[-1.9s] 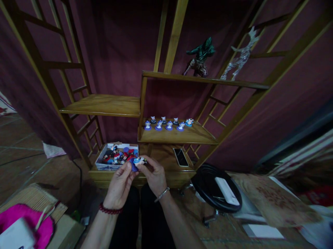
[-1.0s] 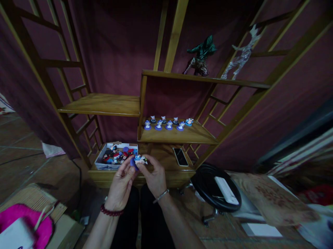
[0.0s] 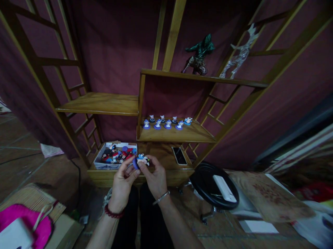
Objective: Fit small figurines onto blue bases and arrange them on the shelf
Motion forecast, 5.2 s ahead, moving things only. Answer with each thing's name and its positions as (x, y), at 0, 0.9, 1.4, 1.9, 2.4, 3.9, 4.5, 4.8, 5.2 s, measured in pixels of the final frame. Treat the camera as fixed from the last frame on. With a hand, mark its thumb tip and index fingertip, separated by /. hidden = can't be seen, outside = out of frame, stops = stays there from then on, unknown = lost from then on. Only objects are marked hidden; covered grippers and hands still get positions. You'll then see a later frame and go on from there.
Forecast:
round blue base: (135, 164) (136, 165) (137, 164) (136, 166) (136, 166) (136, 169) (136, 169) (137, 171) (138, 172)
left hand: (139, 171)/(134, 157) (138, 169)/(134, 157) (137, 169)/(134, 158) (136, 169)/(135, 159) (136, 169)/(136, 161) (136, 172)/(136, 164) (137, 171)/(136, 163) (136, 171)/(137, 165) (135, 171)/(138, 171)
right hand: (141, 163)/(143, 158) (143, 164)/(143, 157) (144, 164)/(145, 156) (144, 164)/(144, 156) (143, 165)/(143, 156) (142, 167)/(141, 158) stops

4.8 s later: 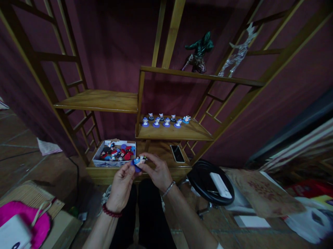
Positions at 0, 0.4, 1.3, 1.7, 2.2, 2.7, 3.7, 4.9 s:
small white and blue cartoon figurine: (140, 160) (140, 161) (145, 159) (146, 160) (146, 161) stops
round blue base: (136, 167) (137, 168) (140, 168) (142, 168) (142, 168) (143, 169) stops
left hand: (134, 167)/(136, 162) (134, 167)/(137, 167) (136, 165)/(141, 166) (138, 167)/(141, 165) (139, 168)/(142, 167) (141, 170)/(143, 166) (145, 173)/(145, 164) (140, 170)/(142, 164)
right hand: (141, 164)/(140, 155) (141, 165)/(140, 156) (146, 164)/(145, 156) (147, 164)/(145, 156) (147, 165)/(145, 157) (147, 167)/(144, 159) (147, 169)/(145, 160) (149, 168)/(146, 157)

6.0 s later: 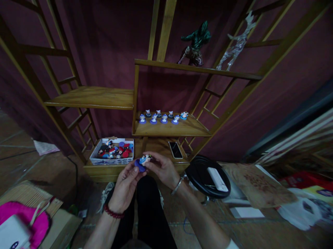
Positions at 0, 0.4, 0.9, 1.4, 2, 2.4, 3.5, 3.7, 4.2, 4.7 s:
left hand: (138, 168)/(139, 161) (138, 167)/(141, 163) (139, 170)/(141, 162) (140, 170)/(140, 160) (141, 172)/(139, 160) (143, 173)/(139, 160) (144, 173)/(139, 159) (142, 173)/(138, 158) (140, 172)/(139, 161) (139, 172)/(140, 163)
right hand: (146, 164)/(143, 154) (146, 165)/(143, 155) (145, 166)/(142, 157) (144, 166)/(142, 156) (144, 164)/(143, 157) (144, 162)/(145, 157) (144, 163)/(143, 156) (144, 164)/(143, 155) (142, 166)/(140, 158) (142, 168)/(137, 161)

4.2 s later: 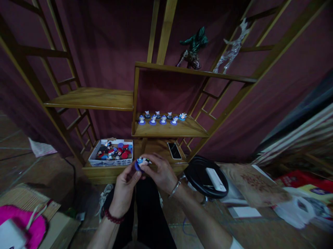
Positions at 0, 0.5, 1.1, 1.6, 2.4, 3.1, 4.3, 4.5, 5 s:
small white and blue cartoon figurine: (144, 162) (142, 165) (143, 169) (142, 166) (145, 164) stops
round blue base: (138, 167) (139, 170) (142, 174) (141, 171) (140, 169) stops
left hand: (140, 173)/(139, 161) (139, 173)/(140, 164) (141, 174)/(142, 168) (140, 173)/(139, 164) stops
right hand: (143, 166)/(140, 158) (143, 168)/(137, 162) (146, 171)/(138, 166) (145, 169)/(139, 162) (145, 168)/(141, 161) (144, 166)/(144, 159) (144, 166)/(143, 158) (144, 166)/(143, 157) (144, 168)/(141, 159)

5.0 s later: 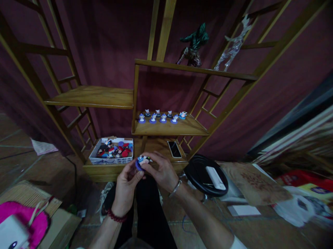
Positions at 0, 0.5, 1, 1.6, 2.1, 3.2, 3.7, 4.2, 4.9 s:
small white and blue cartoon figurine: (144, 160) (145, 160) (148, 158) (159, 154) (165, 152) (179, 139) (186, 136) (190, 130) (195, 123)
round blue base: (139, 166) (140, 165) (142, 163) (154, 159) (159, 156) (181, 143) (188, 139) (194, 132) (197, 125)
left hand: (142, 172)/(137, 160) (141, 171)/(139, 159) (143, 168)/(141, 157) (155, 163)/(152, 153) (160, 160)/(157, 152) (180, 144)/(178, 138) (189, 140)/(187, 136) (193, 135)/(194, 132) (199, 130)/(200, 124)
right hand: (143, 165)/(140, 156) (144, 165)/(141, 154) (148, 164)/(146, 154) (159, 158)/(158, 151) (165, 157)/(163, 148) (178, 148)/(178, 140) (186, 144)/(185, 136) unknown

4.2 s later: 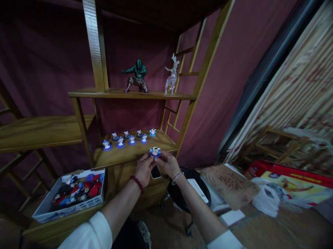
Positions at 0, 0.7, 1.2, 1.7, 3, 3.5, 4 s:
small white and blue cartoon figurine: (153, 151) (159, 142) (159, 137) stops
round blue base: (155, 154) (158, 144) (158, 140) hidden (156, 138) stops
left hand: (155, 157)/(155, 154) (161, 150)/(161, 143) (161, 146)/(161, 138) unknown

